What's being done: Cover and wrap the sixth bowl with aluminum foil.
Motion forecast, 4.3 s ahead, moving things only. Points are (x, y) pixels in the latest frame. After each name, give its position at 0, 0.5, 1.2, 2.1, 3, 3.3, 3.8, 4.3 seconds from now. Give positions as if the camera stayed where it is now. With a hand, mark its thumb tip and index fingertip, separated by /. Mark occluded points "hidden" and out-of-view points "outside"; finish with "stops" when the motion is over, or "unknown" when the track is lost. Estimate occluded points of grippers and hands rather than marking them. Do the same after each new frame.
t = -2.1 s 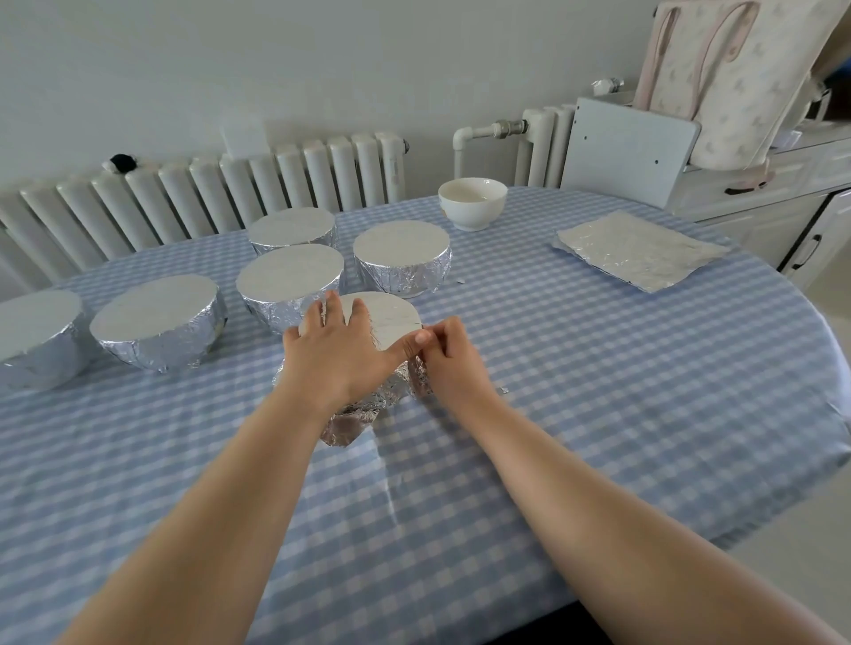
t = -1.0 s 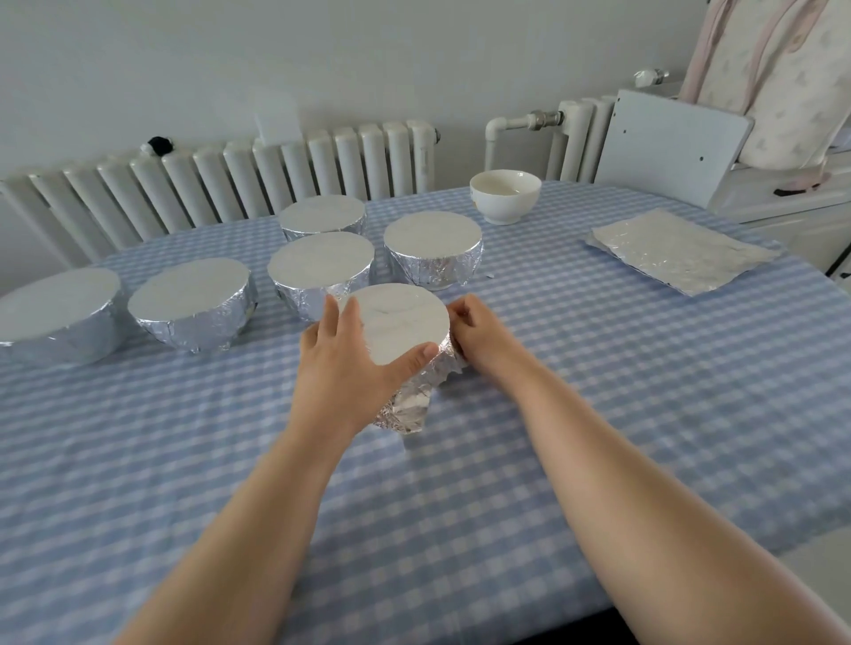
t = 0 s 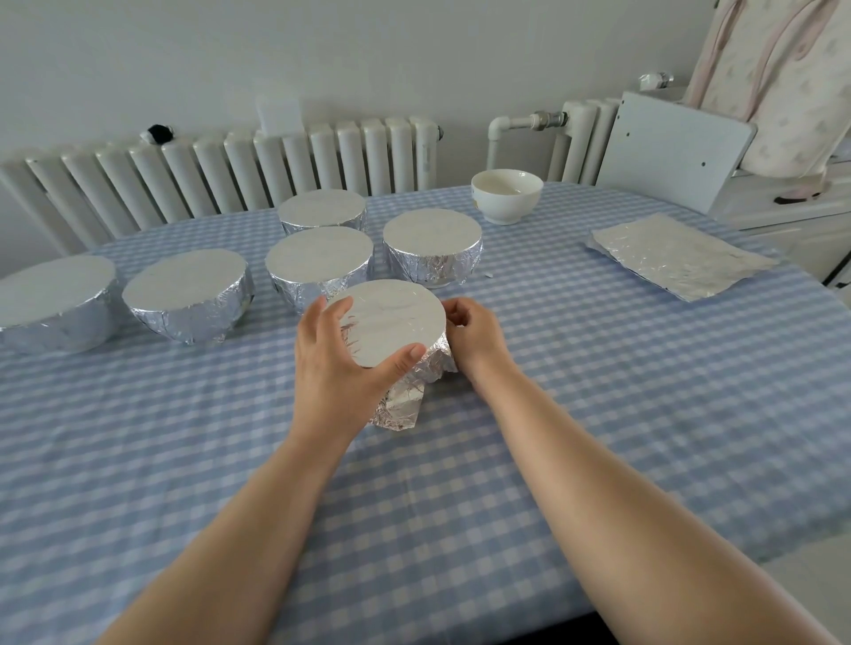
left hand: (420, 349)/(349, 297) (421, 347)/(349, 295) (409, 344)/(332, 281) (427, 361)/(355, 292) (416, 357)/(340, 288) (429, 362)/(350, 288) (429, 367)/(354, 286) (430, 358)/(353, 280)
right hand: (436, 318)/(430, 315) (461, 297)/(432, 324) (441, 312)/(427, 332) (438, 306)/(435, 328) (432, 324)/(431, 317) (443, 328)/(432, 332) (444, 345)/(427, 342) (452, 299)/(440, 320)

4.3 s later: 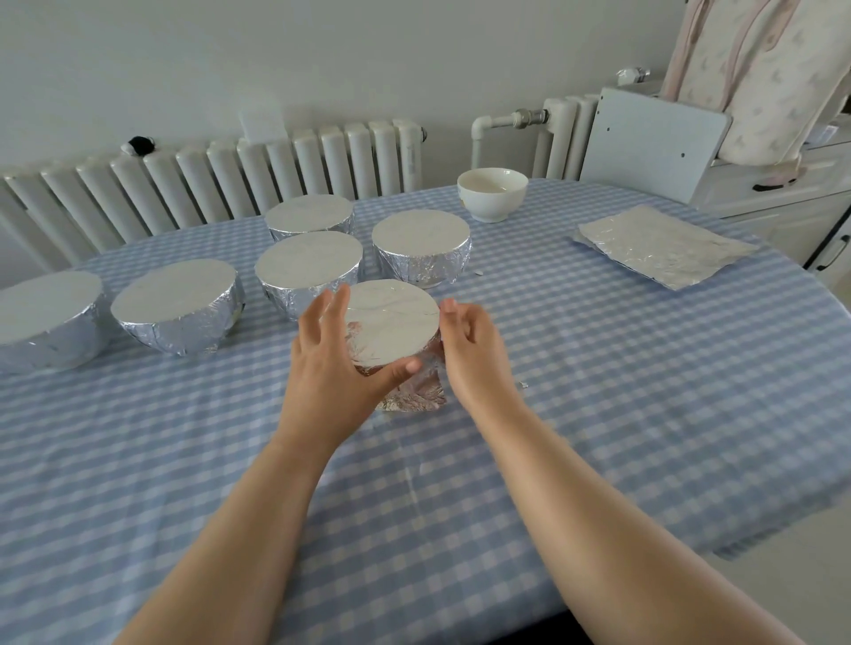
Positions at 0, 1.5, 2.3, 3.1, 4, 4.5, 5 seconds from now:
left hand: (424, 357)/(343, 284) (415, 357)/(326, 313) (414, 357)/(319, 304) (412, 361)/(321, 300) (388, 338)/(341, 289) (397, 358)/(336, 294) (393, 354)/(336, 295)
right hand: (443, 298)/(432, 320) (451, 322)/(448, 331) (445, 348)/(434, 336) (422, 316)/(430, 298) (418, 323)/(433, 294) (454, 317)/(444, 338) (453, 307)/(447, 326)

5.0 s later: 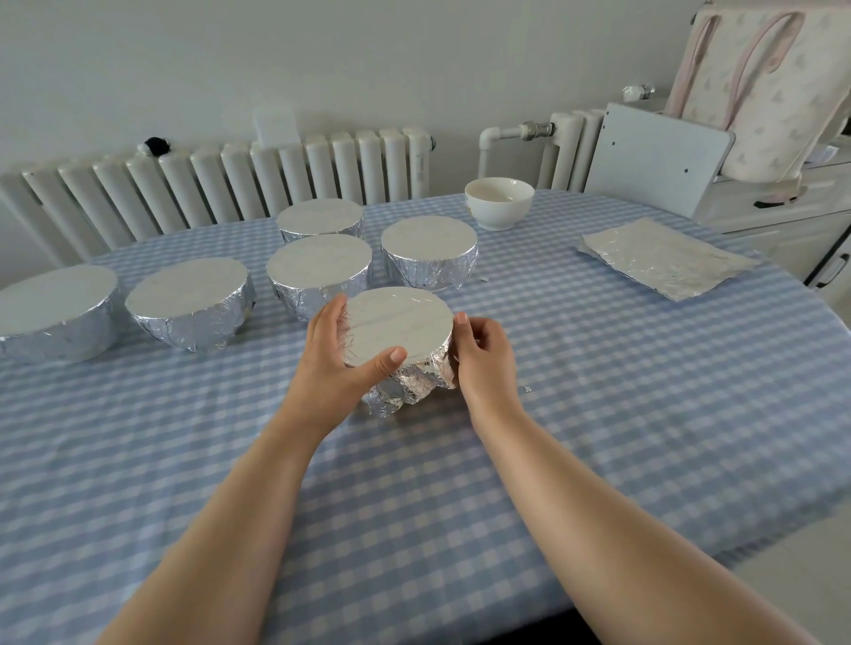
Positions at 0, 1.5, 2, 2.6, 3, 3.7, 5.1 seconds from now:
left hand: (404, 354)/(348, 296) (409, 357)/(354, 301) (441, 361)/(349, 304) (430, 379)/(358, 292) (426, 368)/(353, 294) (413, 357)/(350, 297) (416, 346)/(348, 300)
right hand: (461, 310)/(455, 329) (460, 338)/(446, 325) (457, 303)/(454, 314) (456, 319)/(458, 308) (456, 308)/(446, 320) (453, 308)/(449, 330) (424, 346)/(429, 322)

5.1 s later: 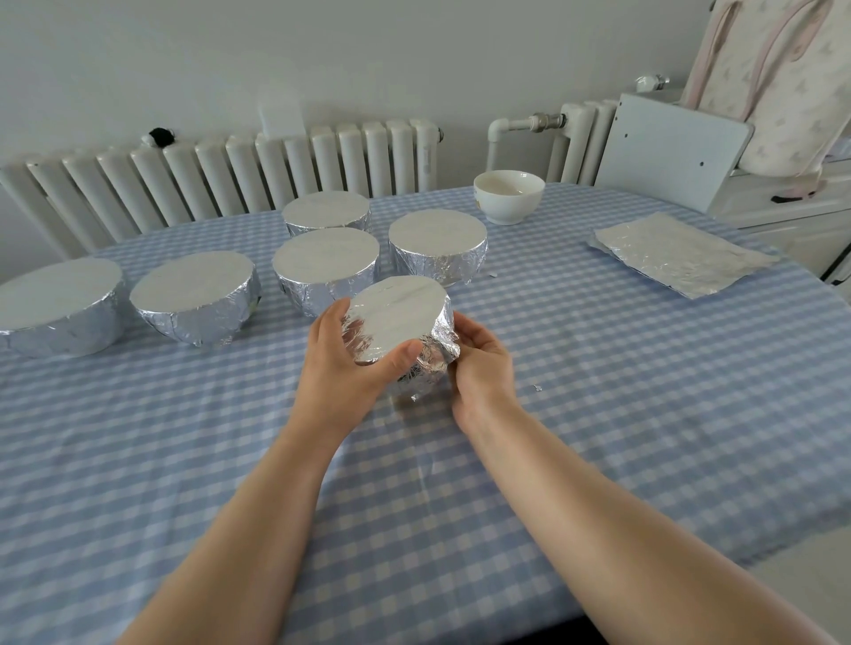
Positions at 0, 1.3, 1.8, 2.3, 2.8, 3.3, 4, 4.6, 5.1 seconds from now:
left hand: (424, 345)/(354, 296) (454, 361)/(366, 293) (438, 336)/(378, 282) (435, 354)/(360, 286) (419, 340)/(352, 291) (420, 337)/(349, 287) (424, 335)/(349, 291) (414, 325)/(344, 292) (417, 329)/(342, 294)
right hand: (432, 343)/(437, 319) (496, 302)/(461, 314) (465, 308)/(462, 315) (463, 311)/(456, 331) (457, 303)/(451, 316) (465, 309)/(466, 313) (466, 322)/(463, 315) (447, 305)/(445, 319) (455, 330)/(451, 316)

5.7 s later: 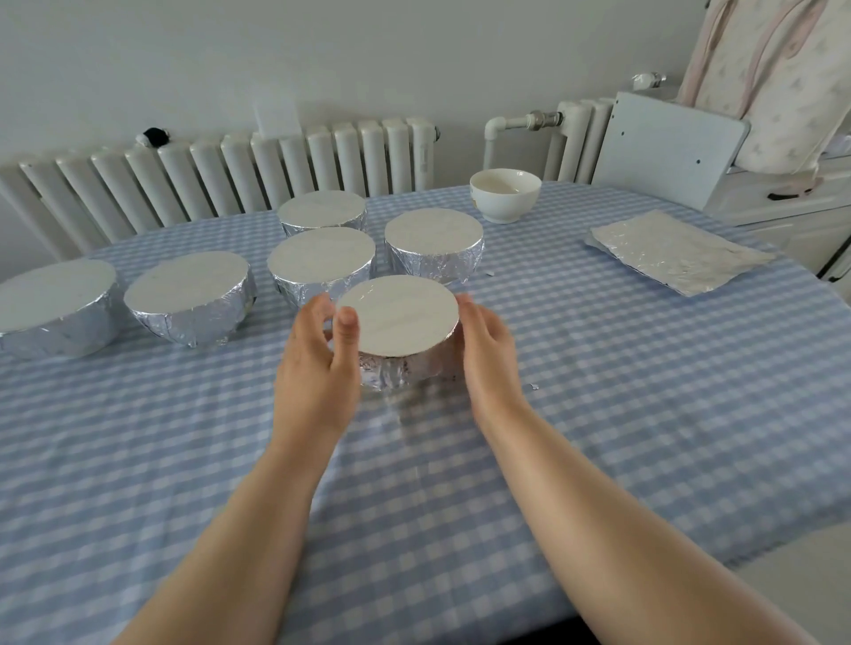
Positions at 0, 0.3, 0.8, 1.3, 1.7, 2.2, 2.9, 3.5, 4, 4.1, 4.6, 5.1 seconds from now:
foil-covered bowl: (399, 331) (405, 331) (393, 324) (388, 321) (389, 321) (389, 322) (388, 318) (387, 316) (392, 318) (400, 323) stops
left hand: (349, 308)/(333, 298) (417, 338)/(352, 281) (421, 349)/(338, 291) (414, 339)/(335, 289) (416, 336)/(334, 290) (411, 341)/(339, 289) (409, 330)/(344, 305) (396, 315)/(360, 296) (408, 324)/(355, 301) (422, 334)/(352, 301) (394, 317)/(356, 293) (418, 352)/(353, 296)
right hand: (462, 298)/(441, 306) (474, 294)/(453, 308) (435, 301)/(438, 305) (447, 302)/(442, 312) (449, 309)/(445, 310) (445, 320)/(451, 308) (475, 318)/(467, 304) (436, 304)/(437, 304) (453, 326)/(447, 309) (474, 333)/(464, 314) (421, 324)/(451, 311) (414, 366)/(451, 315)

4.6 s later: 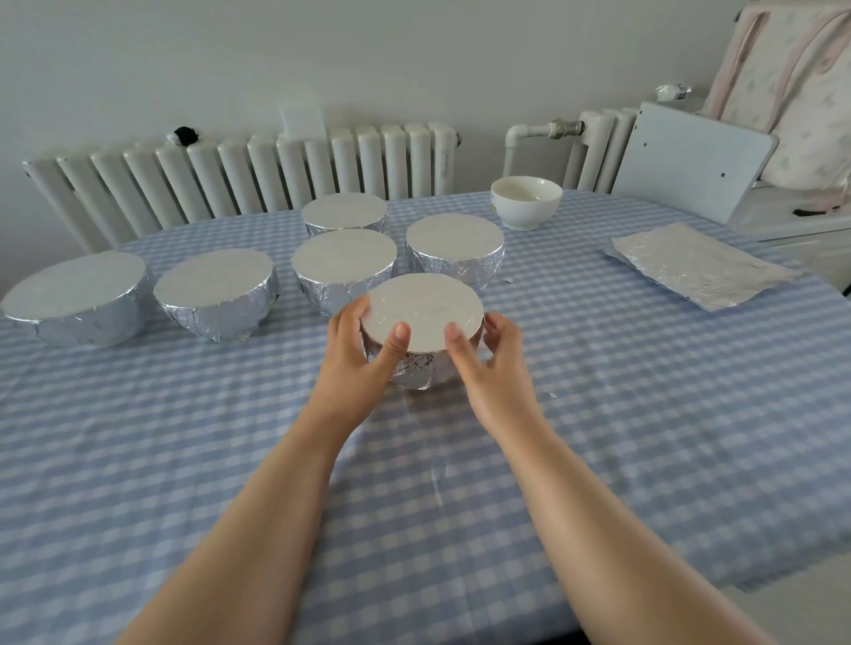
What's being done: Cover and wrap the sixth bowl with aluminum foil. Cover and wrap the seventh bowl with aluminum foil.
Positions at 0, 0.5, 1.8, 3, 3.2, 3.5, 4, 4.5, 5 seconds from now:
foil-covered bowl: (423, 330) (423, 329) (420, 330) (546, 307) (549, 309) (542, 311) stops
left hand: (417, 319)/(378, 294) (438, 355)/(375, 298) (378, 327)/(355, 313) (518, 304)/(476, 298) (516, 300)/(479, 293) (484, 239)/(474, 219) (513, 186)/(515, 188) (519, 198)/(503, 195) (531, 203)/(514, 208)
right hand: (442, 327)/(471, 316) (433, 369)/(471, 320) (449, 334)/(456, 346) (591, 301)/(588, 317) (616, 298)/(612, 317) (631, 275)/(637, 289) (630, 291)/(644, 270) (625, 282)/(640, 251) (618, 270)/(631, 246)

